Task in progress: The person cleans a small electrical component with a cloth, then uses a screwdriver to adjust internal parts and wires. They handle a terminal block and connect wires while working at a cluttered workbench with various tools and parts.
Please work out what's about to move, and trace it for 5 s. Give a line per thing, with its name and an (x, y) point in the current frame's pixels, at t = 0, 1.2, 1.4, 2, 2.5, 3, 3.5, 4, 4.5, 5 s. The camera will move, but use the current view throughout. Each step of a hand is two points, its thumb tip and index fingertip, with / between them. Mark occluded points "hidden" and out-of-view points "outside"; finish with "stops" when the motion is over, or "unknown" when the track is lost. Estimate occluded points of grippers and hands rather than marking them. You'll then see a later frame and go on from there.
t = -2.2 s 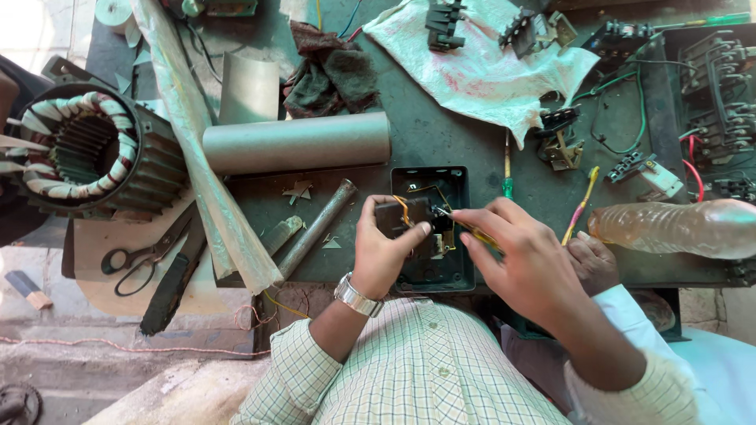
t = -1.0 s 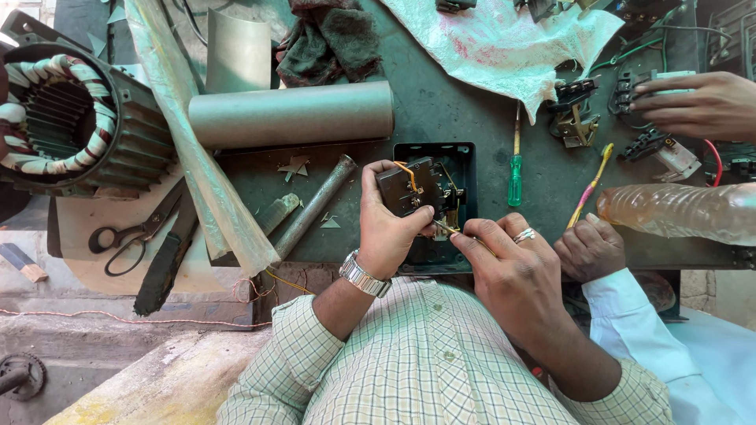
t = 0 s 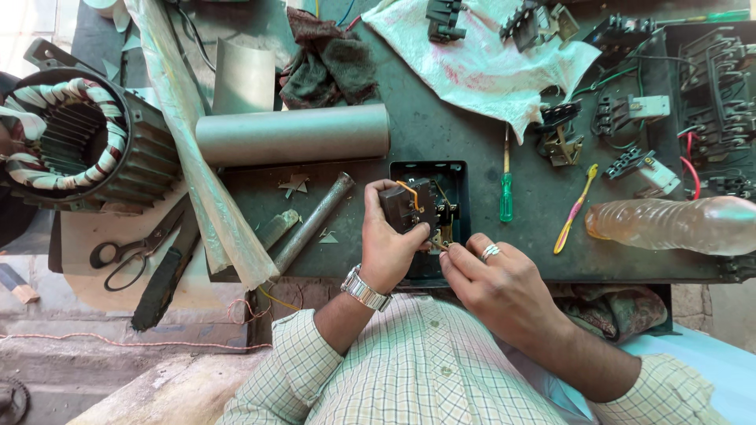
black contactor block with yellow wire: (412, 210) (421, 195) (424, 192) (423, 189) (416, 183) (412, 183) (412, 186) (418, 193) (421, 196) (431, 198)
yellow-handled screwdriver: (446, 249) hidden hidden hidden hidden hidden (453, 232) (468, 255) (453, 242) (463, 242)
left hand: (426, 224)/(398, 187) (436, 212)/(409, 172) (437, 208)/(412, 168) (438, 206)/(414, 168) (434, 200)/(409, 157) (436, 194)/(400, 150) (432, 201)/(407, 167) (439, 206)/(415, 176) (439, 207)/(413, 179) (447, 209)/(423, 180)
right hand: (460, 277)/(448, 256) (463, 270)/(455, 249) (464, 266)/(454, 229) (458, 255)/(453, 225) (457, 250)/(456, 226) (444, 239)/(447, 223) (452, 243)/(456, 227) (456, 251)/(459, 237) (450, 257)/(453, 236) (460, 246)/(458, 232)

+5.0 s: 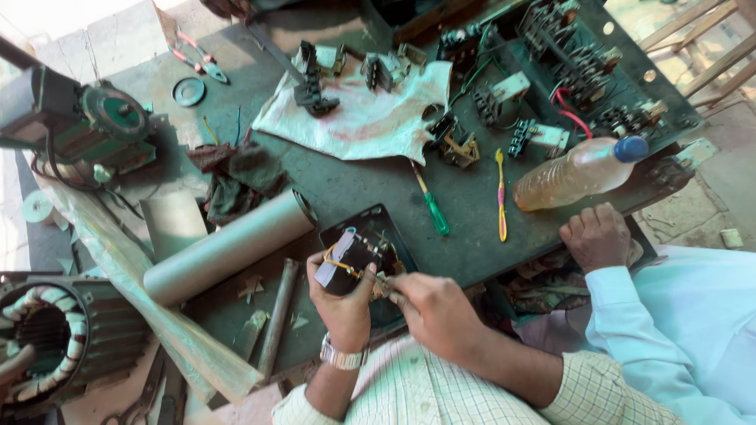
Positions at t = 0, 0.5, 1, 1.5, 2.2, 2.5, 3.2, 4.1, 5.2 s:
black contactor block with yellow wire: (356, 264) (345, 266) (362, 261) (389, 276) (378, 280) stops
yellow-handled screwdriver: (397, 290) (409, 293) (421, 279) (434, 265) (429, 321) (410, 314) (408, 314) (415, 308) (421, 317)
left hand: (374, 266)/(341, 253) (372, 263)/(334, 251) (315, 271)/(344, 244) (343, 272)/(390, 242) (352, 273)/(386, 247) (351, 272)/(385, 256) (346, 272)/(381, 252) (377, 275)/(376, 243) (379, 281)/(373, 247)
right hand: (395, 296)/(388, 283) (392, 293)/(385, 280) (395, 284)/(391, 262) (413, 274)/(398, 246) (409, 318)/(398, 299) (403, 316)/(385, 296) (400, 319)/(386, 297) (420, 308)/(400, 300) (422, 307)/(401, 303)

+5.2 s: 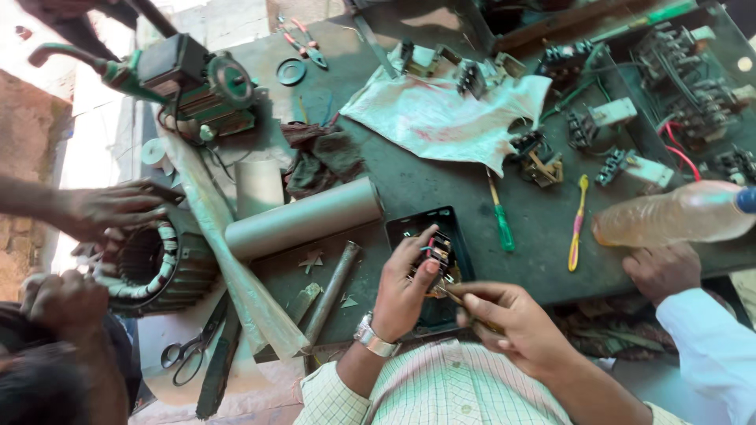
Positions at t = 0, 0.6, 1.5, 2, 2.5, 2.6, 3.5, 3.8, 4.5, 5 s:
black contactor block with yellow wire: (436, 261) (440, 261) (439, 263) (430, 261) (436, 261) (438, 264) (437, 264) (435, 263) (422, 266) (424, 268)
yellow-handled screwdriver: (469, 309) (467, 297) (461, 299) (465, 300) (462, 291) (463, 293) (459, 291) (457, 291) (482, 292) (451, 296)
left hand: (436, 265)/(433, 232) (423, 248)/(438, 230) (435, 251)/(436, 230) (415, 243)/(431, 233) (425, 247)/(427, 266) (428, 249)/(430, 263) (429, 249)/(432, 245) (429, 251)/(428, 241) (387, 235)/(427, 232) (387, 236)/(437, 236)
right hand: (471, 299)/(450, 292) (465, 306)/(459, 284) (467, 297)/(450, 289) (450, 304)/(446, 288) (459, 305)/(451, 278) (460, 306)/(450, 283) (456, 300)/(455, 280) (452, 302)/(447, 278) (471, 298)/(468, 272) (458, 312)/(451, 292)

